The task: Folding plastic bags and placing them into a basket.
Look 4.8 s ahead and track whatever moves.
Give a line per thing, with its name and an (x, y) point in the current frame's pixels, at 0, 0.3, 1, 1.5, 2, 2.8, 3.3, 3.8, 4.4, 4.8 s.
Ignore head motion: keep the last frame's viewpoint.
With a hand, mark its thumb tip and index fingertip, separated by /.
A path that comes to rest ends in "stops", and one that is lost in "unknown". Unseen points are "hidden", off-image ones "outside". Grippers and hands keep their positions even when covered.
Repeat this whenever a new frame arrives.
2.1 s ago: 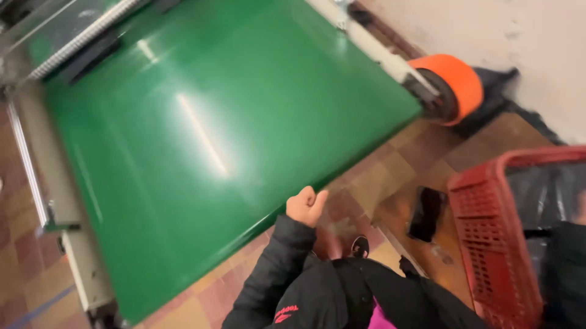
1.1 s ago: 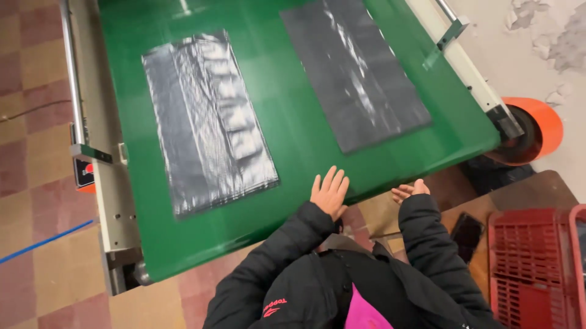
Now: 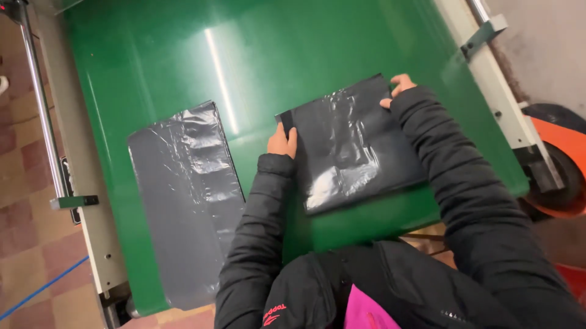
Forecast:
dark gray plastic bag: (353, 144) (355, 148) (369, 150) (406, 151) (392, 175) (364, 177) (346, 235) stops
dark gray plastic bag: (188, 201) (188, 201) (188, 201) (188, 201) (188, 201) (188, 201) (188, 201) (223, 196) (251, 187) (245, 193)
left hand: (295, 126)/(285, 121) (298, 129)/(286, 124) (290, 146)/(319, 146) (361, 160)/(351, 138) (357, 207)/(349, 172) (338, 163)/(328, 164) (263, 246)/(260, 246) (185, 289)/(189, 296) (196, 184)/(183, 175) (199, 185)/(187, 175)
right hand: (382, 102)/(393, 79) (369, 99)/(370, 76) (416, 161)/(414, 158) (398, 177)/(397, 156) (399, 166)/(412, 139) (378, 168)/(368, 168) (328, 255)/(326, 254) (290, 283)/(289, 264) (291, 170)/(282, 156) (265, 153)/(269, 137)

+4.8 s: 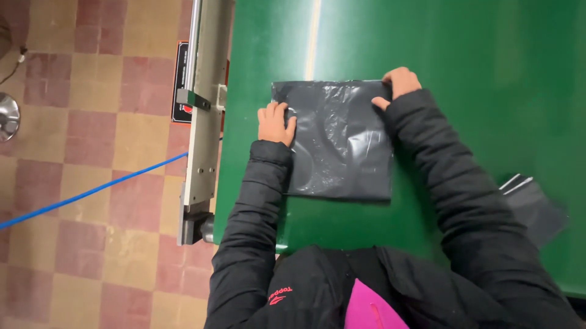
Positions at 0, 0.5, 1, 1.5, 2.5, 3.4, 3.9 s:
dark gray plastic bag: (334, 140) (340, 133) (359, 136) (380, 154) (540, 150) (499, 165) outside
left hand: (294, 118)/(285, 104) (287, 96)/(324, 102) (309, 145)/(299, 125) (359, 169)/(357, 175) (530, 147)/(518, 136) (546, 200)/(563, 192) outside
right hand: (376, 100)/(389, 81) (376, 102)/(376, 95) (409, 164)/(405, 159) (363, 194)/(356, 184) (583, 174)/outside (571, 229)/outside outside

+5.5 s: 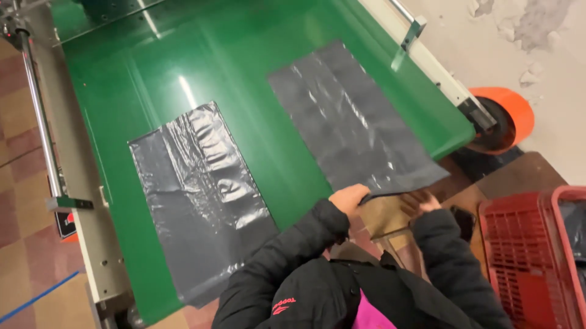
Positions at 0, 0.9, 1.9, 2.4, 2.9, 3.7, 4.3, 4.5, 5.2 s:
dark gray plastic bag: (355, 123) (337, 123) (342, 116) (349, 123) (353, 130) (386, 172) stops
dark gray plastic bag: (201, 201) (201, 201) (201, 201) (201, 201) (201, 201) (233, 123) (218, 147) (218, 151) (207, 151)
left hand: (362, 202)/(367, 193) (277, 83)/(273, 85) (299, 107)/(299, 106) (340, 132)/(337, 132) (331, 107)/(322, 111) (182, 188)/(171, 176) (122, 147)/(154, 160) (148, 154)/(147, 161) (146, 119)/(171, 121)
right hand: (427, 194)/(422, 194) (347, 61)/(350, 38) (390, 85)/(384, 84) (345, 145)/(334, 126) (367, 127)/(359, 127) (256, 190)/(237, 178) (224, 125)/(225, 116) (216, 106)/(224, 102) (197, 99)/(195, 89)

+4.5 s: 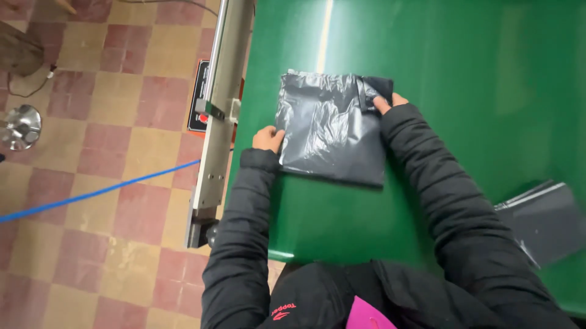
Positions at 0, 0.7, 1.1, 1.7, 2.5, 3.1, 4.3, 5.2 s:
dark gray plastic bag: (333, 128) (326, 122) (345, 118) (353, 143) (414, 134) (499, 114) outside hidden
left hand: (285, 130)/(279, 134) (298, 96)/(318, 99) (294, 100)/(290, 88) (337, 173)/(338, 171) (427, 128)/(420, 124) (527, 97)/(514, 86) outside (476, 214)/(484, 200)
right hand: (377, 95)/(383, 90) (359, 84)/(360, 71) (387, 131)/(382, 126) (341, 182)/(334, 169) (449, 145)/(474, 138) (549, 119)/(579, 108) outside (570, 266)/(571, 259)

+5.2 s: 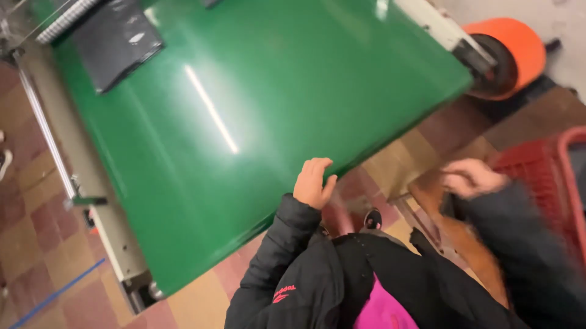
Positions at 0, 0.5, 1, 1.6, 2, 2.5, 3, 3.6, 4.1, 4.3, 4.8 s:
dark gray plastic bag: (211, 3) (211, 3) (291, 130) (272, 123) (266, 120) (249, 105) (248, 106) (261, 119) (229, 145) (232, 143) (250, 138)
left hand: (333, 176)/(328, 161) (309, 227)/(295, 202) (317, 197)/(318, 183) (234, 138)/(232, 126) (236, 133)/(230, 134) (264, 128)/(272, 113) (240, 140)/(251, 134) (288, 144)/(271, 118) (270, 180)/(269, 177) (251, 151)/(252, 163) (252, 146)/(239, 143)
right hand: (448, 175)/(447, 168) (392, 163)/(384, 165) (383, 172)/(370, 165) (318, 97)/(314, 77) (297, 84)/(296, 58) (279, 73)/(279, 70) (315, 117)/(310, 119) (278, 139)/(275, 106) (281, 188)/(266, 173) (288, 173)/(279, 159) (309, 137)/(321, 119)

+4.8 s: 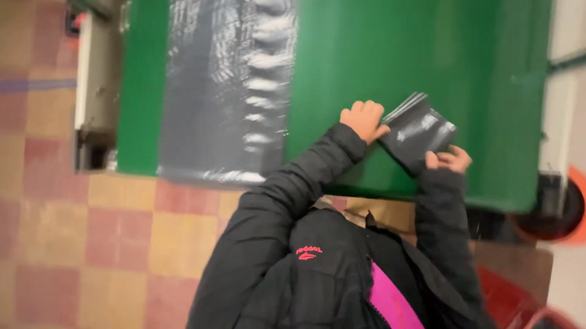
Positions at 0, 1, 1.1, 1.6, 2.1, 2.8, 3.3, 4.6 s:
dark gray plastic bag: (418, 133) (444, 184) stops
dark gray plastic bag: (227, 87) (259, 145) (261, 147) (281, 149) (297, 146) (279, 103) (285, 86) (324, 117)
left hand: (384, 131)/(374, 118) (222, 119)/(238, 143) (223, 121)/(234, 142) (257, 175)/(257, 159) (275, 166)/(282, 156) (224, 107)/(217, 108) (229, 104)/(222, 102) (287, 118)/(289, 129)
right hand: (423, 157)/(445, 150) (309, 185)/(303, 170) (308, 192)/(299, 179) (325, 247)/(322, 238) (327, 231)/(323, 211) (326, 82)/(325, 78) (309, 83)/(319, 65) (295, 158)/(292, 147)

